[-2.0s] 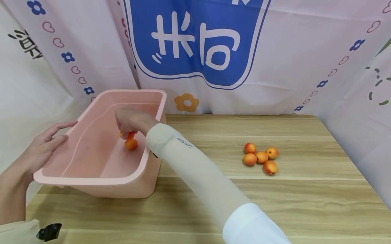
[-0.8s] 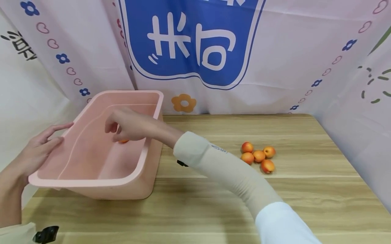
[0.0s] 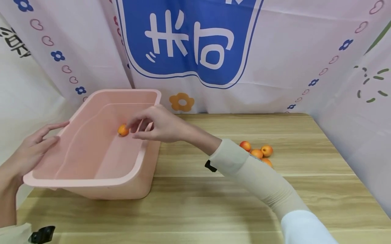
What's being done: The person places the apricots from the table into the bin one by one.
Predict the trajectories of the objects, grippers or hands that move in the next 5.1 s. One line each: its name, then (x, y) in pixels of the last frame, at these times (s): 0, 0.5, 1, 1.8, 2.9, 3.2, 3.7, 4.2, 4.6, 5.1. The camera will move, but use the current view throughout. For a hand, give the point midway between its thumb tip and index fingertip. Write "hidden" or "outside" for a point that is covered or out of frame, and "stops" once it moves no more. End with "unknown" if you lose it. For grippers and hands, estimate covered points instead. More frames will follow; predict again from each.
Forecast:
red-orange apricot: (245, 146) (245, 146) (245, 146) (245, 146) (244, 144) (243, 141) (242, 138) (243, 134) (239, 132) (234, 129)
right hand: (126, 133) (153, 130) (181, 133) (224, 134) (235, 140) (235, 138) (234, 138) (235, 134) (232, 132) (226, 131)

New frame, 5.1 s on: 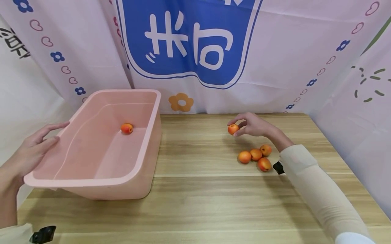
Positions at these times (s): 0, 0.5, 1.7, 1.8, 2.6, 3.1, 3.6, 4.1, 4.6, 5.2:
red-orange apricot: (233, 129) (223, 127) (179, 114) (173, 114) (122, 118) (106, 127) (101, 130) (100, 135) (102, 134) (118, 135)
right hand: (226, 131) (214, 127) (172, 114) (166, 114) (114, 117) (97, 126) (91, 131) (89, 136) (92, 137) (110, 136)

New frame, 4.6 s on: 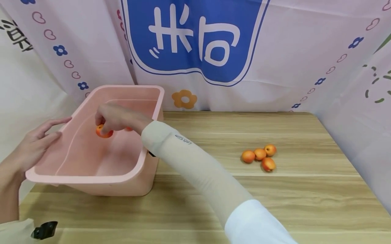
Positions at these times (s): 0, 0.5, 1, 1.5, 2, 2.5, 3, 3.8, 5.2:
red-orange apricot: (104, 131) (120, 131) (128, 138) (122, 172) stops
right hand: (94, 133) (112, 132) (115, 131) (107, 131) (116, 121) (149, 112) (177, 120) (208, 124) (256, 143)

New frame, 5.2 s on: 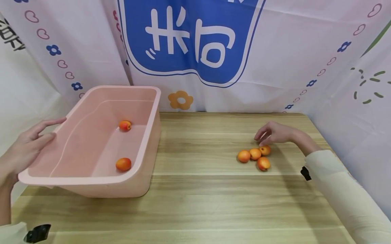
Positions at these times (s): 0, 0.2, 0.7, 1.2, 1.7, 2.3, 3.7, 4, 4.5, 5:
yellow-orange apricot: (265, 150) (265, 149) (265, 149) (260, 143) (248, 135) (235, 128) (195, 116) (184, 114) (160, 113) (130, 116)
right hand: (251, 143) (254, 145) (256, 149) (252, 143) (241, 134) (229, 127) (190, 116) (179, 114) (154, 111) (124, 113)

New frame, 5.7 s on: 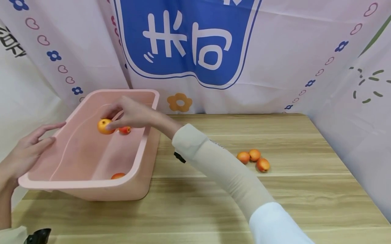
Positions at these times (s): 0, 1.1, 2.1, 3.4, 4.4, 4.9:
yellow-orange apricot: (106, 126) (97, 136) (105, 138) (116, 145) (121, 155) (125, 163)
right hand: (99, 126) (88, 136) (94, 139) (102, 143) (131, 121) (176, 126)

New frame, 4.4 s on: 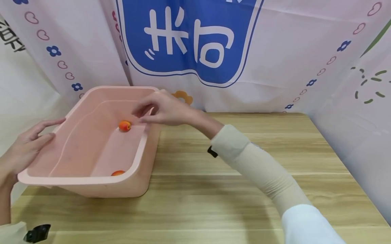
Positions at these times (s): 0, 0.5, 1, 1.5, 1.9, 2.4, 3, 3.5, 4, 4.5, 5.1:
yellow-orange apricot: (121, 153) (125, 161) stops
orange apricot: (254, 154) (254, 154) (254, 154) (254, 154) (254, 154) (253, 150) (239, 130) (222, 117) (208, 113) (191, 112) (166, 114)
right hand: (131, 118) (177, 124) (217, 139) (242, 149) (245, 154) (244, 149) (231, 128) (216, 116) (203, 112) (185, 112) (160, 112)

